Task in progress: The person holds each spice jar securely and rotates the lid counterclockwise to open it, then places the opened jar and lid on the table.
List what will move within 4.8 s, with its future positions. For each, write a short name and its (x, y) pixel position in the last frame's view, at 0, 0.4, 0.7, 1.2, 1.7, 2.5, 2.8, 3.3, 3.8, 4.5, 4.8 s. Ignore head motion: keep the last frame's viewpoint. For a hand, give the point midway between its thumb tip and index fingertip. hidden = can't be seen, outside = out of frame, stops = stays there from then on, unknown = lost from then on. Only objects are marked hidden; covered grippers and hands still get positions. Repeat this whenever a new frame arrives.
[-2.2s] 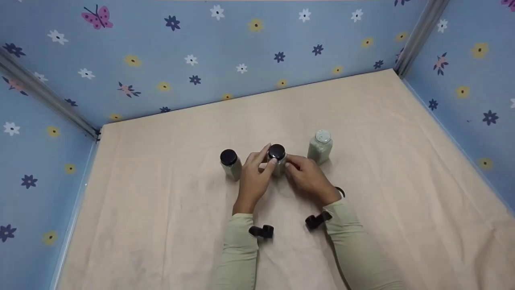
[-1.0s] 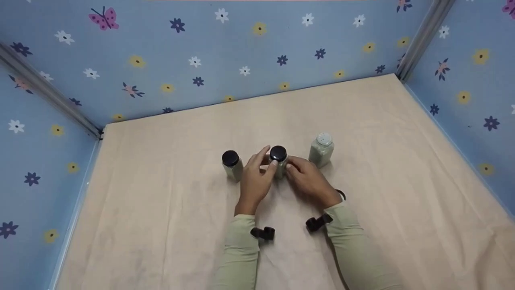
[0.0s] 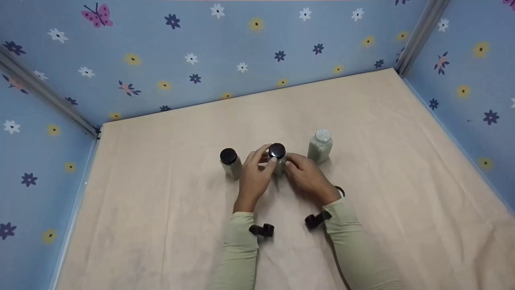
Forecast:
glossy black jar lid: (277, 151) (277, 150) (276, 151) (276, 149) (273, 149) (269, 153) (264, 159) (262, 169) (269, 175) (279, 182) (283, 188)
left hand: (267, 148) (267, 146) (268, 146) (268, 146) (266, 146) (263, 150) (258, 156) (256, 166) (263, 171) (276, 178) (280, 183)

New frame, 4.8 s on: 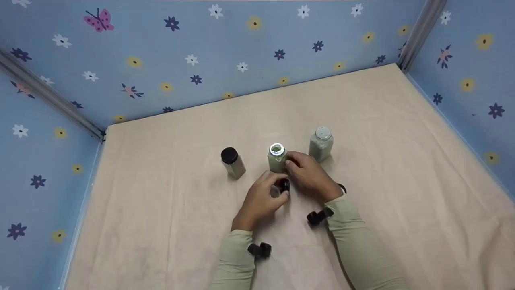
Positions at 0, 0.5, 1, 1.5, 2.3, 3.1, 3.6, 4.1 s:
glossy black jar lid: (284, 186) (287, 193) (292, 195) stops
left hand: (281, 181) (285, 187) (288, 192) (288, 192) (275, 179) (245, 168) (227, 171) (222, 171)
right hand: (279, 157) (278, 158) (278, 157) (278, 155) (285, 148) stops

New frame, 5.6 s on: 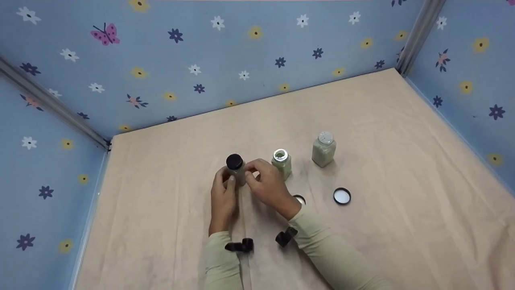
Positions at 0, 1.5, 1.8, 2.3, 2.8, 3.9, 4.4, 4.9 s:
right hand: (241, 167) (231, 158) (230, 158) (230, 157) (230, 156) (233, 156) stops

